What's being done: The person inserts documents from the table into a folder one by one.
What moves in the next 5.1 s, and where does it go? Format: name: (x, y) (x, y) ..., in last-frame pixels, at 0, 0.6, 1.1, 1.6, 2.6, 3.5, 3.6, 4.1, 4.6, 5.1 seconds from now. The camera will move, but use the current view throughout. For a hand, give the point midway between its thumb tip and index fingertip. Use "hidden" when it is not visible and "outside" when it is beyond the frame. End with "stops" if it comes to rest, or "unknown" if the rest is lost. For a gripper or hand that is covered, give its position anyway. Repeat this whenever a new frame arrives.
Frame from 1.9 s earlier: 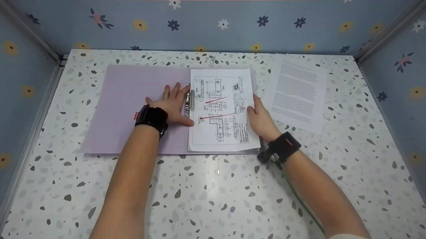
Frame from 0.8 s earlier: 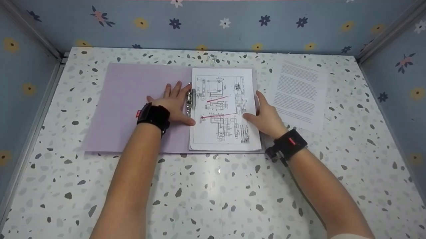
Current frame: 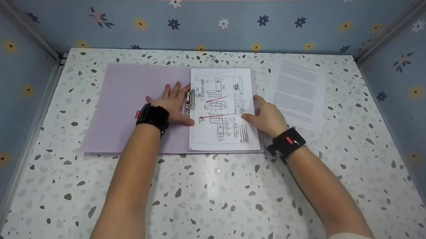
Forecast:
printed text sheet: (296, 95) (296, 95) (296, 95) (296, 95) (295, 92) (297, 93) (297, 93) (304, 93) (310, 85) (290, 80)
right hand: (244, 103) (246, 101) (303, 91) (314, 97) (316, 97) (310, 102) (310, 103) (319, 101) (325, 95) (305, 91)

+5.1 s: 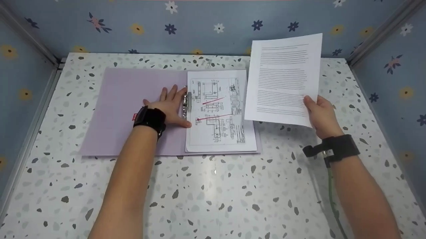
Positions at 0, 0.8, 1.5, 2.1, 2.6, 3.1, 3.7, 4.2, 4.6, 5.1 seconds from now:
printed text sheet: (283, 81) (238, 106) (222, 106) (220, 109) stops
right hand: (299, 92) (258, 101) (241, 106) (238, 109) (237, 110) (239, 109) (237, 111) (233, 112) (220, 109) (185, 82)

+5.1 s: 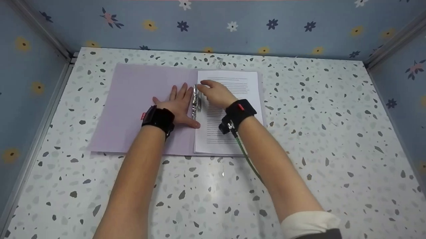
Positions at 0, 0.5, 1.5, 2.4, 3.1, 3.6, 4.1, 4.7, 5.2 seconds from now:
right hand: (195, 81) (193, 78) (187, 83) (187, 102) stops

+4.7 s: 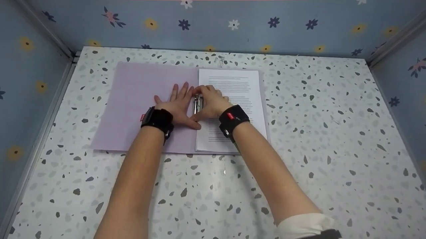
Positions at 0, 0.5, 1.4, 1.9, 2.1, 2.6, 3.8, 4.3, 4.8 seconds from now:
purple folder with metal clip: (185, 109) (185, 109) (185, 109) (185, 109) (185, 109) (183, 108) (182, 108) (188, 108) (218, 105)
left hand: (193, 104) (192, 105) (192, 104) (190, 105) (189, 106) (171, 97) (90, 103) (124, 99) (193, 111)
right hand: (188, 103) (188, 103) (197, 100) (202, 99) (218, 94) (250, 103) stops

